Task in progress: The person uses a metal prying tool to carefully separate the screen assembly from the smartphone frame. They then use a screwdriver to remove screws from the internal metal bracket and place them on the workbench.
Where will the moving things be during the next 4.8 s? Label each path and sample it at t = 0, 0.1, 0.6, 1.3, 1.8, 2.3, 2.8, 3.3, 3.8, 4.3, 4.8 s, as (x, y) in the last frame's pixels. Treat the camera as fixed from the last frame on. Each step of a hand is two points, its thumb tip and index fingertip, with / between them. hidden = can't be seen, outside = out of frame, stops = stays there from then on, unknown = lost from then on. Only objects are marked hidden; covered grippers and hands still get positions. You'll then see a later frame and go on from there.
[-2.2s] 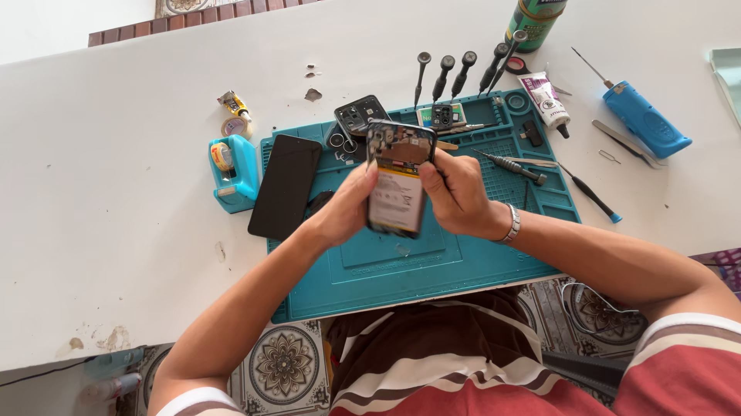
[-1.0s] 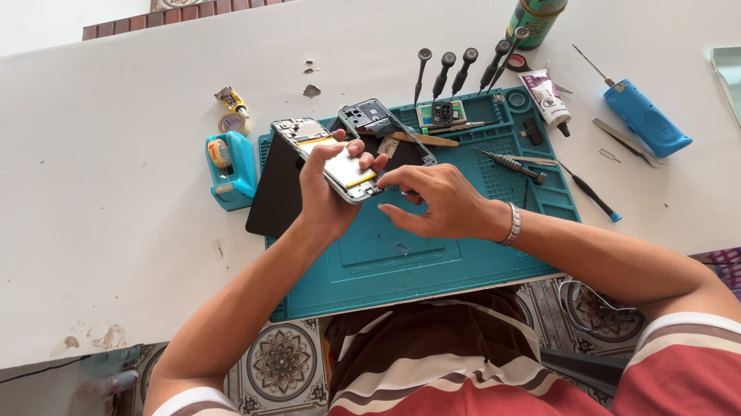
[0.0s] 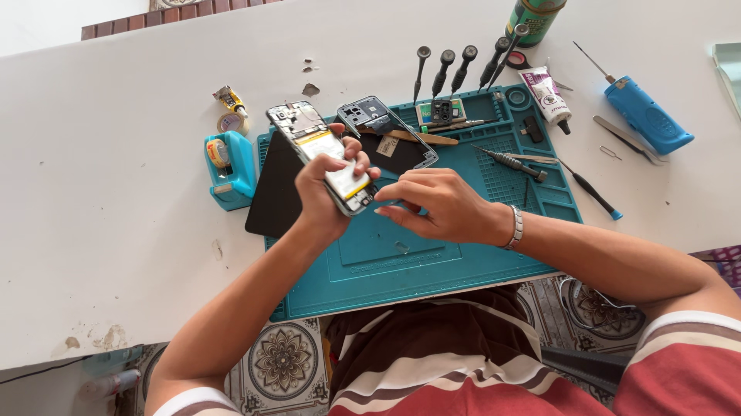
thin metal prying tool: (385, 204) (386, 207) (387, 205) (389, 215) (392, 183) (401, 172) (374, 200) (368, 203) (376, 178) stops
left hand: (338, 165)/(341, 127) (355, 167)/(347, 132) (359, 152)/(351, 136) (335, 134)/(326, 120) (334, 134)/(334, 120) (320, 129)/(332, 119) (295, 126)/(345, 113) (290, 121)/(332, 130) stops
right hand: (384, 216)/(383, 202) (385, 215)/(379, 204) (383, 213)/(385, 206) (392, 219)/(394, 213) (400, 186)/(401, 180) (394, 178)/(401, 174) (382, 210)/(386, 200) (381, 210)/(385, 198) (386, 188)/(394, 179) stops

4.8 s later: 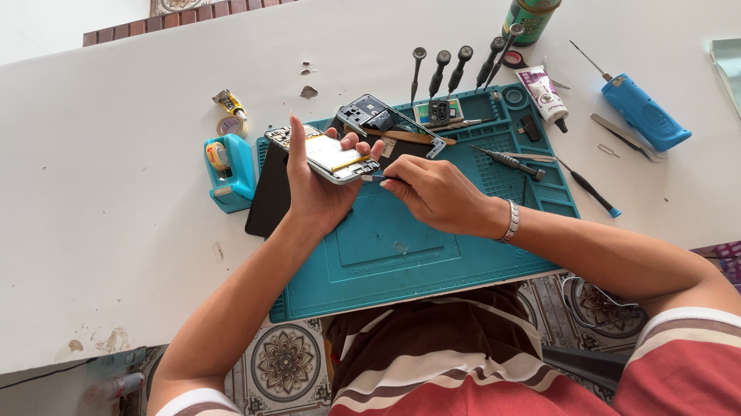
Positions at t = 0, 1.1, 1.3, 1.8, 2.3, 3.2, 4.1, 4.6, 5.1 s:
opened smartphone with exposed battery: (323, 154) (333, 156) (333, 155) (326, 154) (340, 158) (346, 162) (326, 151) (333, 151) (337, 156)
thin metal prying tool: (375, 178) (380, 186) (380, 185) (406, 174) hidden hidden (400, 200) (403, 207) (395, 201)
left hand: (286, 120)/(329, 135) (317, 122)/(341, 133) (318, 124)/(341, 134) (349, 146)/(318, 114) (361, 154)/(396, 133) (363, 170)/(400, 149) (349, 168)/(367, 130) (371, 158)/(364, 142) (363, 164)/(358, 143)
right hand: (383, 189)/(392, 182) (384, 195)/(396, 188) (385, 196)/(395, 188) (386, 192)/(402, 178) (385, 203)/(395, 191) (387, 227)/(411, 222) (384, 221)/(398, 207) (384, 219)/(391, 203) (393, 202)/(391, 188)

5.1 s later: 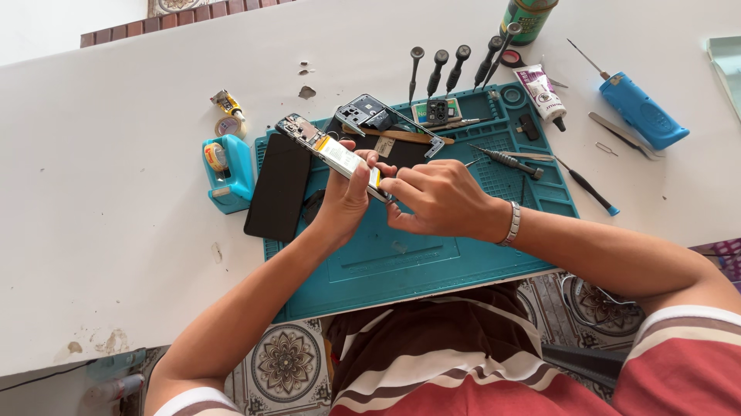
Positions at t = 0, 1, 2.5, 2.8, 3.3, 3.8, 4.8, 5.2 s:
opened smartphone with exposed battery: (336, 156) (378, 165) (399, 175) (400, 175) (366, 149) (340, 135) (344, 132) (346, 131)
left hand: (362, 164)/(356, 143) (364, 158)/(391, 169) (390, 167)/(405, 175) (392, 168)/(404, 175) (353, 140)/(378, 152) (325, 135)/(359, 140) (344, 142)/(355, 139) (360, 145)/(354, 136)
right hand: (392, 202)/(389, 187) (383, 219)/(385, 172) (392, 204)/(402, 178) (391, 205)/(395, 174) (389, 201)/(402, 166) (386, 201)/(381, 182) (391, 197)/(386, 178) (391, 198)/(391, 181)

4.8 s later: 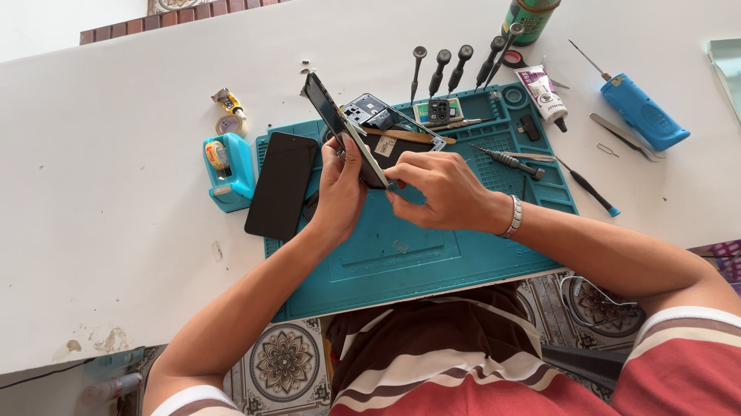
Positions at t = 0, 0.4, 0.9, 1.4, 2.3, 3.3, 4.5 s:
opened smartphone with exposed battery: (345, 132) (346, 130) (322, 131) (322, 132) (320, 135) (324, 152) (378, 238)
left hand: (345, 142)/(356, 139) (361, 145)/(354, 136) (336, 134)/(340, 134) (337, 137)/(339, 134) (341, 136)/(339, 138) (363, 155)/(342, 155) (406, 212)/(423, 186)
right hand: (391, 196)/(386, 177) (392, 198)/(392, 180) (385, 185)/(380, 171) (385, 181)/(383, 168) (389, 172)/(388, 167) (398, 164)/(397, 166) (422, 171)/(425, 189)

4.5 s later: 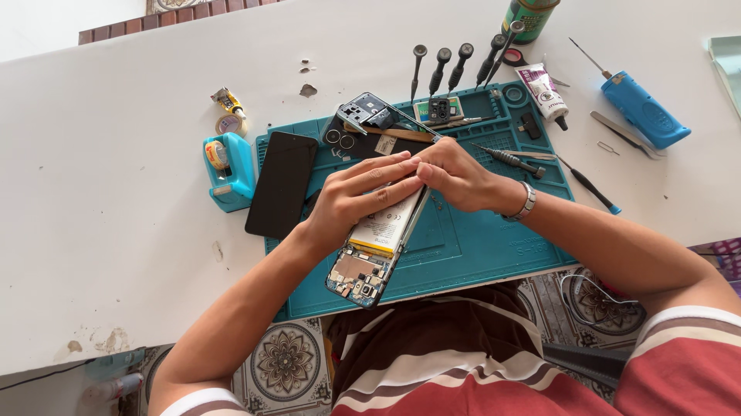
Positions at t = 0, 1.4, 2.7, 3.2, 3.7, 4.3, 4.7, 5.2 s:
opened smartphone with exposed battery: (379, 237) (377, 233) (339, 161) (319, 145) (352, 182) (388, 224) stops
left hand: (406, 211)/(424, 185) (402, 206)/(420, 183) (376, 158)/(389, 147) (356, 141)/(377, 136) (387, 165)/(392, 134) (397, 194)/(422, 181) (401, 194)/(422, 176) (403, 189)/(421, 171)
right hand: (423, 170)/(425, 188) (412, 165)/(426, 185) (415, 153)/(412, 162) (401, 153)/(401, 153) (407, 157)/(402, 150) (414, 148)/(416, 176) (412, 146)/(409, 167) (423, 146)/(438, 174)

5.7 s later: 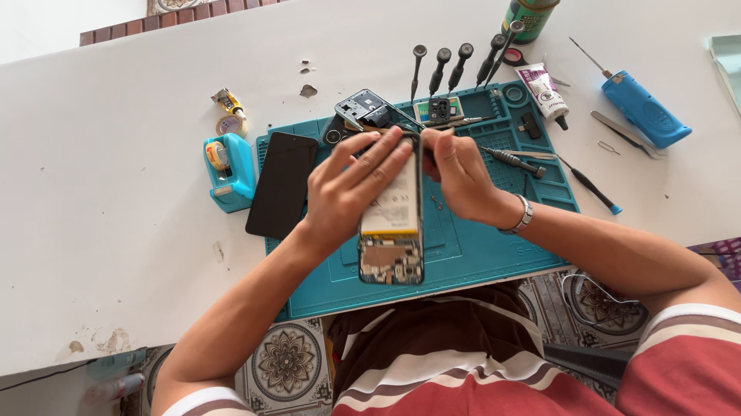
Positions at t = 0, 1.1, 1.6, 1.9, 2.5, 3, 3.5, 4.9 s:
opened smartphone with exposed battery: (390, 208) (385, 191) (380, 182) (367, 168) (363, 186) (395, 200) (431, 195) (402, 186)
left hand: (398, 174)/(409, 147) (377, 160)/(391, 124) (369, 160)/(379, 118) (352, 153)/(363, 106) (384, 176)/(389, 130) (395, 215)/(428, 171) (432, 199)/(455, 164) (410, 202)/(435, 169)
right hand: (441, 139)/(424, 168) (410, 222)/(399, 147) (410, 220)/(391, 144) (406, 237)/(395, 186) (391, 203)/(410, 160) (420, 194)/(417, 166) (388, 67)/(403, 54) (419, 143)/(418, 135)

